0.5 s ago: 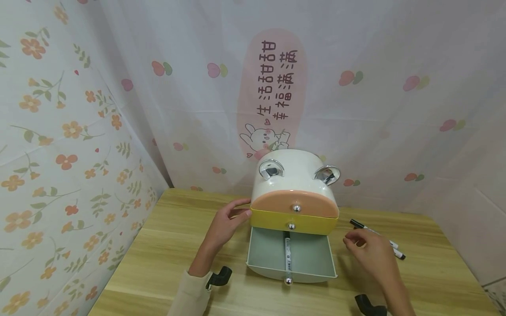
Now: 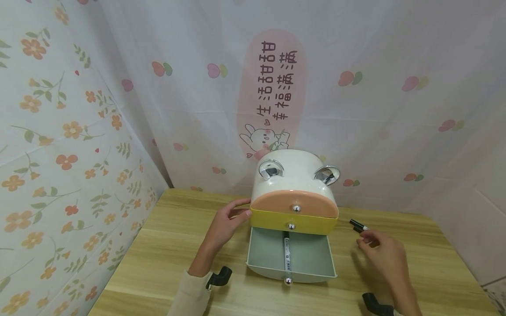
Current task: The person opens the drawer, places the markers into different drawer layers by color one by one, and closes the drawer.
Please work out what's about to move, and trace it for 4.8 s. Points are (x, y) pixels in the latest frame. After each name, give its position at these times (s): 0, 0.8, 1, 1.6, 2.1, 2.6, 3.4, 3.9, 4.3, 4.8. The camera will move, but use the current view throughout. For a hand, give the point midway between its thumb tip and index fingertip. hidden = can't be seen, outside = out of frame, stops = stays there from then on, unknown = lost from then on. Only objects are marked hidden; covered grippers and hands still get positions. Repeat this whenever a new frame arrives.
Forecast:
black and white marker: (361, 231) (379, 242) (378, 241) (379, 243) (376, 243) (373, 242) stops
right hand: (362, 238) (382, 241) (386, 244) (389, 249) (388, 252) (384, 253) (382, 252) (381, 250) (382, 246) (383, 242)

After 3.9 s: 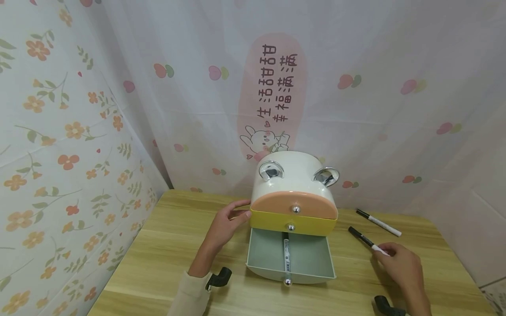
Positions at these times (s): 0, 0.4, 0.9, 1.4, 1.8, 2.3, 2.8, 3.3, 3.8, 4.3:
black and white marker: (370, 243) (371, 242) (371, 240) (371, 237) (371, 236) (369, 236) (365, 236) (358, 239) (353, 241) (348, 245)
right hand: (380, 251) (380, 247) (381, 244) (381, 242) (380, 240) (378, 239) (373, 241) (367, 242) (361, 246) (357, 248)

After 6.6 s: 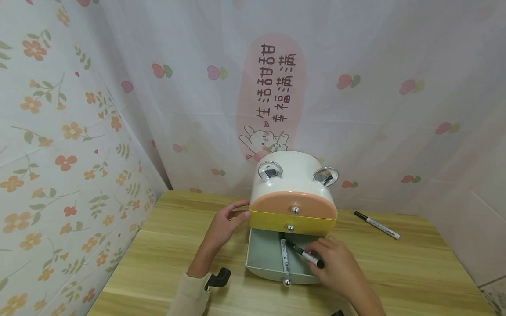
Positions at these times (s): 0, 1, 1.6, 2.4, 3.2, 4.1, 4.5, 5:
black and white marker: (304, 253) (302, 253) (288, 254) stops
right hand: (310, 260) (309, 261) (327, 248) (381, 234) (398, 237) (391, 237) (390, 240) (388, 242)

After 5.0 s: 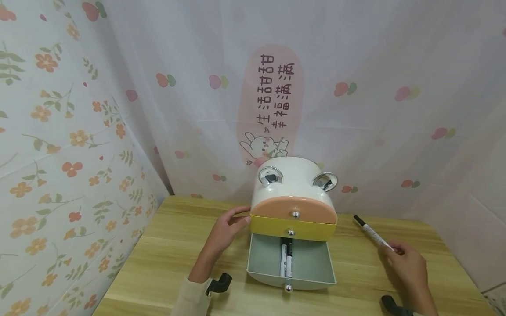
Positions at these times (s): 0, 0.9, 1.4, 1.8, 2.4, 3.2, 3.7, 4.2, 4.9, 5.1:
white marker with black cap: (374, 234) (377, 241) (347, 251) (324, 249) (308, 248) (290, 254) stops
right hand: (389, 247) (396, 254) (367, 262) (344, 258) (322, 255) (307, 268) (305, 279) unknown

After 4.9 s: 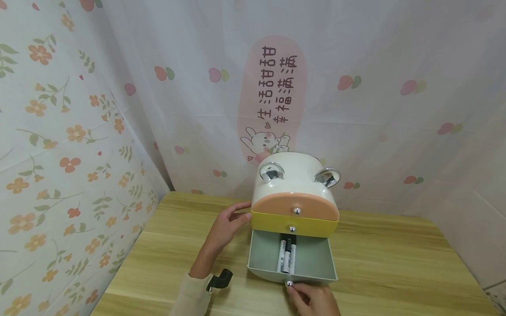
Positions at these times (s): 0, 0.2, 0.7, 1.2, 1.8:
pale green drawer with silver knob: (291, 261) (291, 260) (291, 255) (290, 247) (289, 242)
right hand: (289, 294) (288, 293) (290, 285) (291, 269) (290, 255)

